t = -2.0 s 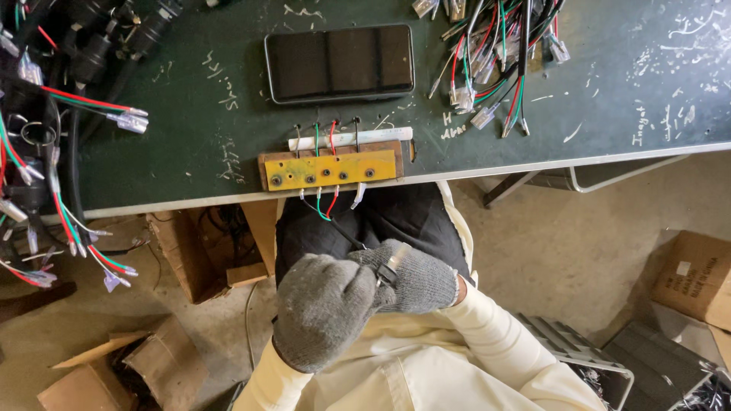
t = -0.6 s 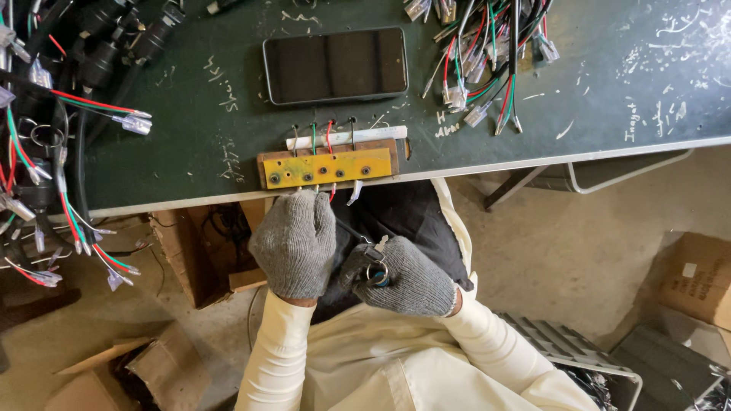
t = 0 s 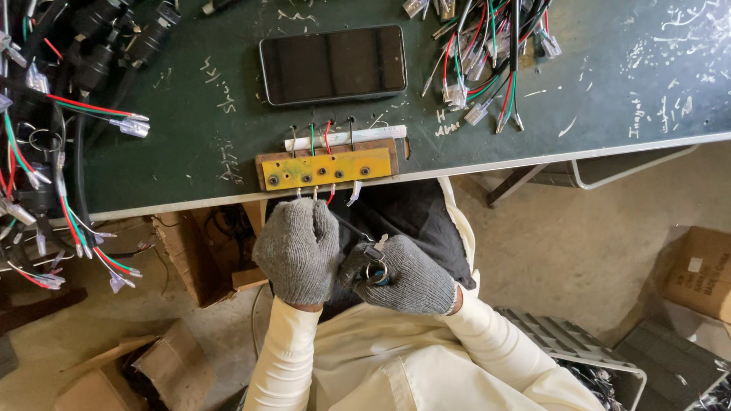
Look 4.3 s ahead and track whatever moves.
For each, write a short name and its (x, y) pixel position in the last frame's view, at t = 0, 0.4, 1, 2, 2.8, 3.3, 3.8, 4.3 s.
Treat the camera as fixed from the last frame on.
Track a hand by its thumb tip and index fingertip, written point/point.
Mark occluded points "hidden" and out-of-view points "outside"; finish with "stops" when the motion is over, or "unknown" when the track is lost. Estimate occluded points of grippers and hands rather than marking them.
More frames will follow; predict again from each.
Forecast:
keys on a metal ring: (376, 259) (374, 260) (376, 263) (371, 258) (372, 259) (372, 267) (355, 288) hidden
left hand: (322, 200)/(314, 207) (324, 189)/(314, 200) (329, 191)/(309, 194) (323, 192)/(313, 198) (301, 205)/(295, 207) (388, 280)/(394, 257) (340, 297)/(333, 284) (234, 286)/(223, 285)
right hand: (358, 291)/(349, 279) (356, 292)/(348, 277) (357, 296)/(348, 283) (352, 289)/(345, 277) (355, 290)/(345, 280) (362, 288)/(355, 270) (353, 289)/(339, 269) (360, 275)/(348, 269)

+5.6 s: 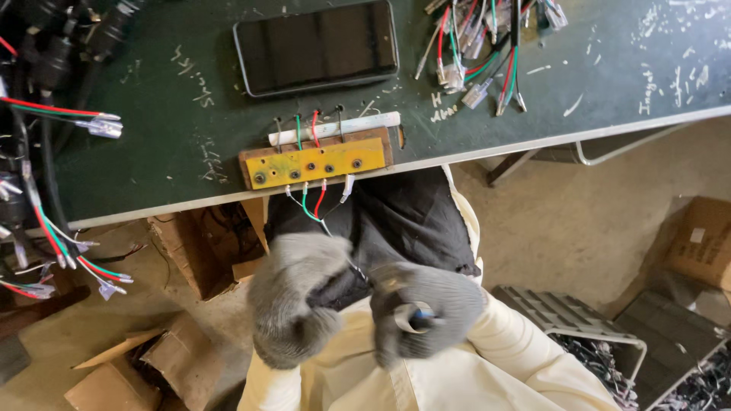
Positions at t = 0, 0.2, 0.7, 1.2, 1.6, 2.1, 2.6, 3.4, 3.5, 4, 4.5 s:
black ignition switch with colored wires: (411, 313) (469, 334) (655, 259) hidden hidden hidden hidden hidden hidden hidden hidden
black ignition switch with colored wires: hidden hidden hidden hidden hidden outside (394, 192) (399, 318) (398, 324) (423, 247) (402, 256)
keys on a metal ring: (416, 320) (484, 328) hidden hidden hidden hidden hidden hidden hidden hidden hidden
left hand: (358, 303)/(350, 252) (391, 307)/(366, 280) (448, 244)/(453, 225) (416, 208)/(404, 177) (54, 119)/(11, 88) outside (360, 191)/(353, 168) (239, 225)/(239, 199) (252, 220)/(257, 198) (349, 262)/(353, 251) (368, 263)/(364, 242)
right hand: (406, 360)/(376, 329) (457, 401)/(405, 363) (630, 281)/(624, 137) (493, 201)/(519, 150) (453, 122)/(458, 109) (457, 130)/(464, 115) (432, 154)/(423, 124) (375, 324)/(397, 321) (373, 328)/(382, 327) (396, 253)/(379, 220) (398, 230)/(390, 230)

